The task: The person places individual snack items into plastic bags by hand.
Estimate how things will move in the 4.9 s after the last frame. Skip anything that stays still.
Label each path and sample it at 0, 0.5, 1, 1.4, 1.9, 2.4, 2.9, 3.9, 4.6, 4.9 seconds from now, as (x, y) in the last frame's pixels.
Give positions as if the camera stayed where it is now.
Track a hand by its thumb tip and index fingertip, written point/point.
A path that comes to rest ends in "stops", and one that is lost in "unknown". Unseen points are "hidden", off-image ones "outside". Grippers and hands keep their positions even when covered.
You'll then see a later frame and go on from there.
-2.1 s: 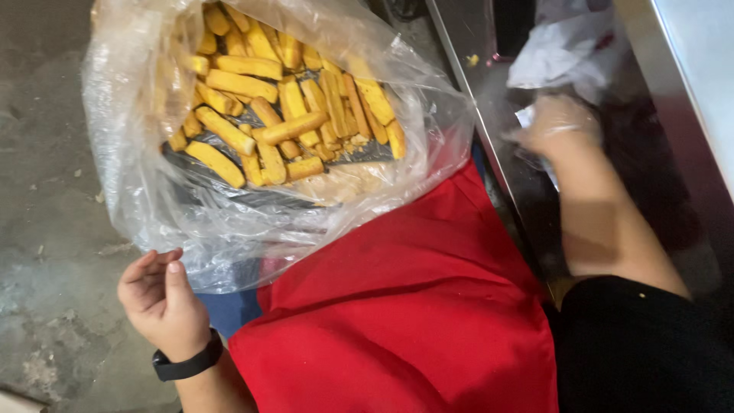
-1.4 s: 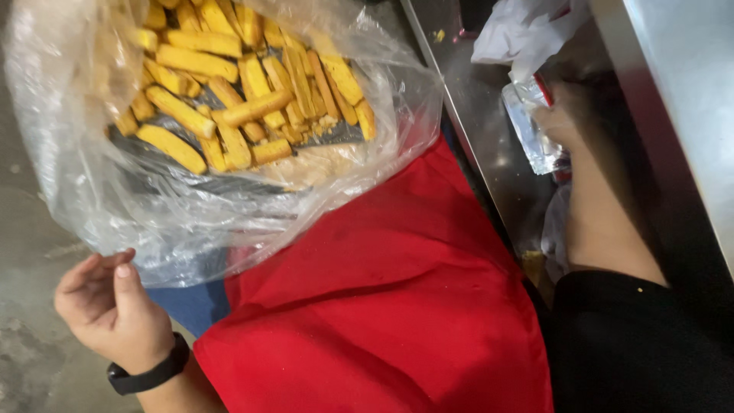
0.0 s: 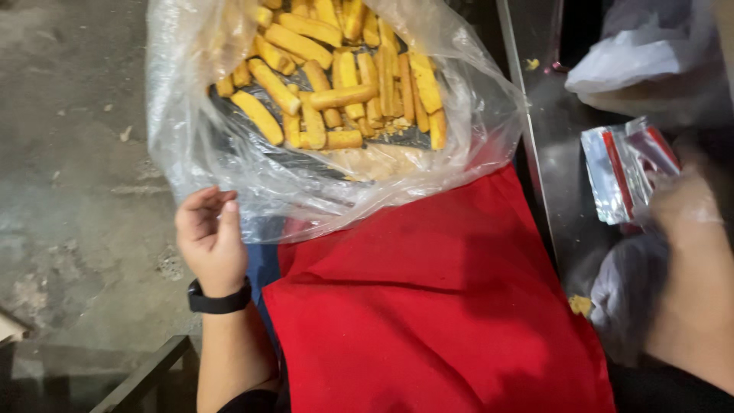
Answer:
red and clear printed snack pouch: (654, 155) (627, 136) (313, 116) (287, 154) (287, 148) (285, 148) (278, 146) (276, 148) (283, 145) (271, 138)
red and silver printed snack pouch: hidden (626, 147) (303, 116) (258, 149) (259, 145) (257, 151) (255, 143) stops
single yellow snack stick: hidden hidden hidden hidden hidden hidden hidden (396, 154) (575, 21) (600, 32)
white plastic shopping bag: (642, 57) (642, 57) (642, 57) (642, 57) (642, 57) (642, 57) (642, 57) (642, 57) (642, 57) (630, 77)
left hand: (230, 204)/(212, 191) (251, 198)/(238, 185) (262, 222)/(199, 202) (326, 213)/(305, 180) (327, 188)/(315, 170) (334, 198)/(319, 170) (319, 190)/(311, 188) (273, 191)/(267, 181) (285, 194)/(278, 195) (287, 197)/(281, 201)
right hand: (673, 183)/(687, 166) (652, 162)/(669, 149) (385, 170)/(362, 149) (394, 181)/(389, 167) (415, 190)/(418, 183) (415, 155)/(417, 153) (412, 170)/(409, 163) (413, 164)/(419, 161) (608, 30)/(605, 19) (667, 81)/(671, 92)

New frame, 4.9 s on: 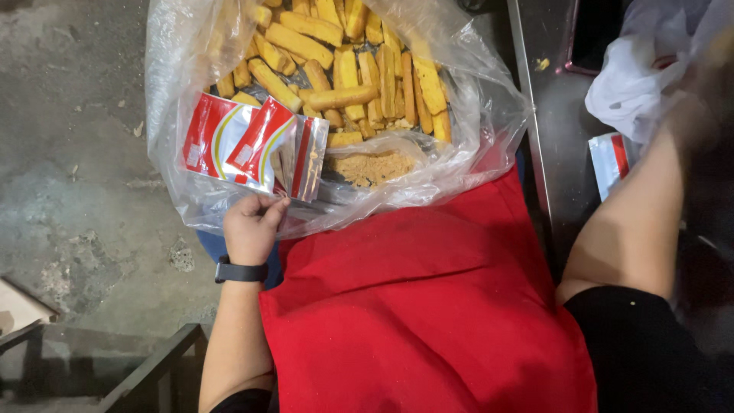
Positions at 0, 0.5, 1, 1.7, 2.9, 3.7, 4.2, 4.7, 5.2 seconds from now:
red and clear printed snack pouch: (266, 143) (275, 151) (271, 155) (274, 155) (280, 155) (284, 160) (299, 178) (325, 166) (329, 172)
single yellow snack stick: (612, 23) (656, 40) (649, 56) (642, 77) hidden hidden hidden hidden hidden
white plastic shopping bag: (642, 75) (613, 107) (658, 102) (613, 111) (642, 111) (655, 115) stops
left hand: (285, 203)/(279, 206) (284, 193)/(279, 194) (280, 200)/(276, 198) (278, 199)/(275, 199) (271, 193)/(268, 190) (275, 178)/(279, 179) (346, 192)/(346, 188) (344, 187)/(350, 183) (348, 193)/(354, 187)
right hand: (686, 73)/(690, 85) (654, 54)/(642, 67) (699, 113)/(710, 119) (642, 96)/(645, 94) (684, 120)/(696, 115) (538, 90)/(554, 67) (330, 188)/(323, 177) (336, 184)/(344, 185) (341, 179)/(348, 181)

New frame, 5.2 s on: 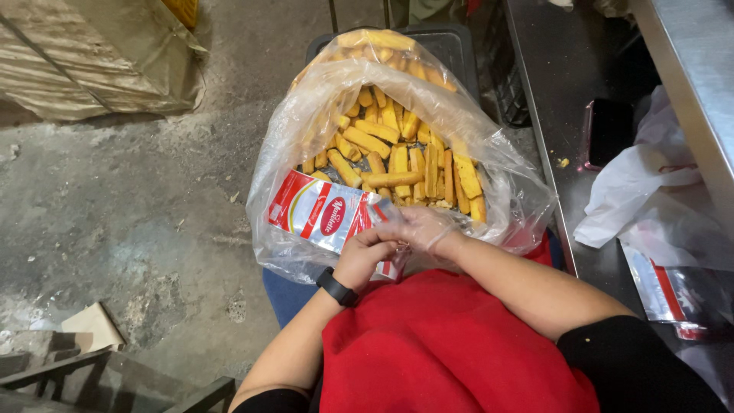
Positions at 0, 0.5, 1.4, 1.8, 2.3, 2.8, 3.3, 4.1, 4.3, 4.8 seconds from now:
red and clear printed snack pouch: (376, 224) (329, 210) (324, 189) (342, 217) (377, 202) (381, 204) (382, 197) (304, 183) (299, 200) (286, 233)
left hand: (390, 242)/(395, 237) (390, 234)/(386, 238) (372, 221)/(373, 224) (403, 251)/(404, 240) (313, 219)/(302, 229) (312, 217)/(305, 219) (311, 213)/(310, 215) (306, 217)/(299, 195) (319, 223)/(321, 210) (287, 242)/(298, 230)
right hand: (385, 228)/(390, 232) (394, 239)/(382, 223) (376, 258)/(368, 225) (399, 254)/(388, 231) (444, 184)/(429, 185) (453, 178)/(437, 182) (457, 165)/(436, 170) (386, 193)/(369, 193) (370, 220)/(357, 220) (461, 185)/(472, 146)

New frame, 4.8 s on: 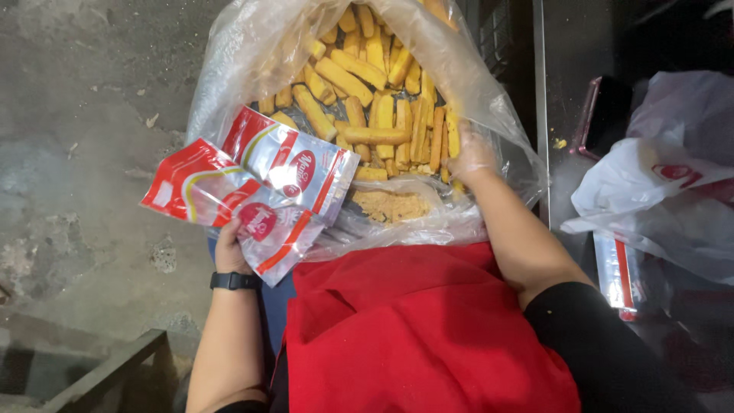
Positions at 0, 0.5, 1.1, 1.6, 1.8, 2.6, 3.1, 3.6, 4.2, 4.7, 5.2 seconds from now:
red and clear printed snack pouch: (235, 206) (235, 206) (237, 205) (217, 209) (206, 194) (205, 167) (180, 167) (208, 158) (206, 146) (212, 127) (256, 200)
bunch of golden snack sticks: hidden (436, 129) (423, 124) (422, 121) (417, 121) (345, 165) (323, 203) (316, 202) (314, 177) (319, 172) (298, 201)
left hand: (237, 219)/(251, 203) (241, 217)/(252, 201) (243, 217)/(254, 201) (213, 212)/(229, 192) (202, 201)/(218, 179) (195, 166)/(213, 150) (205, 171)/(204, 148) (282, 185)/(277, 159) (324, 197)/(320, 178) (335, 215)/(333, 189) (370, 249)/(371, 224)
right hand: (446, 163)/(464, 119) (421, 154)/(456, 126) (412, 150)/(434, 121) (409, 157)/(435, 122) (406, 153)/(449, 112) (359, 201)/(376, 153) (338, 242)/(337, 181) (346, 235)/(334, 181) (350, 205)/(342, 165) (369, 208)/(355, 164) (362, 221)/(347, 188)

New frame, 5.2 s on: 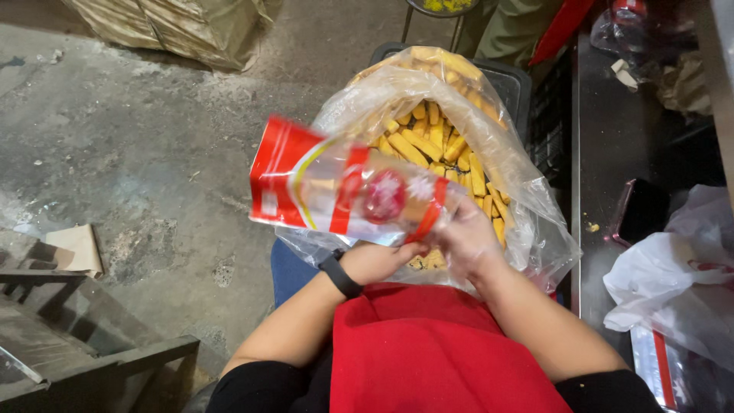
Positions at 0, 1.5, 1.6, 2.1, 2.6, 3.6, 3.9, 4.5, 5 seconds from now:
red and clear printed snack pouch: (350, 189) (337, 186) (347, 186) (309, 183) (289, 203) (304, 201) (298, 197) (301, 198) (294, 196)
bunch of golden snack sticks: (378, 197) (328, 184) (338, 184) (292, 176) hidden hidden hidden hidden (276, 191)
left hand: (423, 249)/(426, 234) (375, 213)/(373, 190) (381, 215)/(381, 188) (320, 197)/(327, 178) (291, 212)/(300, 193) (310, 209)/(321, 196) (303, 208)/(311, 193) (303, 207)/(311, 191) (293, 198)/(306, 185)
right hand: (423, 220)/(418, 193) (414, 250)/(402, 225) (409, 245)/(399, 232) (399, 235)/(390, 213) (440, 201)/(442, 190) (443, 200)/(453, 188) (438, 202)/(448, 197) (439, 203)/(447, 196) (437, 209)/(446, 197)

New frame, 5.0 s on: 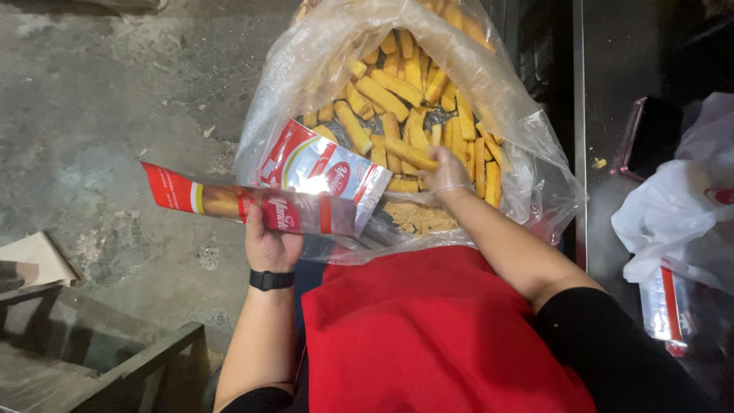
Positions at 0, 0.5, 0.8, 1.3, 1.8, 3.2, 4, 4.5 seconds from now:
red and clear printed snack pouch: (252, 204) (245, 189) (260, 188) (296, 190) (335, 203) (358, 186) (386, 238) (373, 250)
bunch of golden snack sticks: (229, 203) (224, 197) (232, 200) (269, 185) (313, 204) (332, 179) hidden hidden
bunch of yellow snack sticks: (413, 154) (404, 165) (378, 195) (383, 197) (378, 207) (372, 192) hidden hidden
left hand: (252, 208)/(264, 186) (244, 193)/(252, 180) (249, 191)/(263, 177) (297, 208)/(294, 175) (333, 224)/(323, 183) (371, 217)/(376, 200) (362, 245)/(362, 244) (343, 233)/(348, 232)
right hand: (422, 176)/(430, 159) (422, 192)/(434, 172) (411, 222)/(411, 209) (419, 214)/(425, 188) (445, 223)/(414, 194) (433, 211)/(408, 208) (434, 248)/(433, 206) (418, 260)/(417, 251)

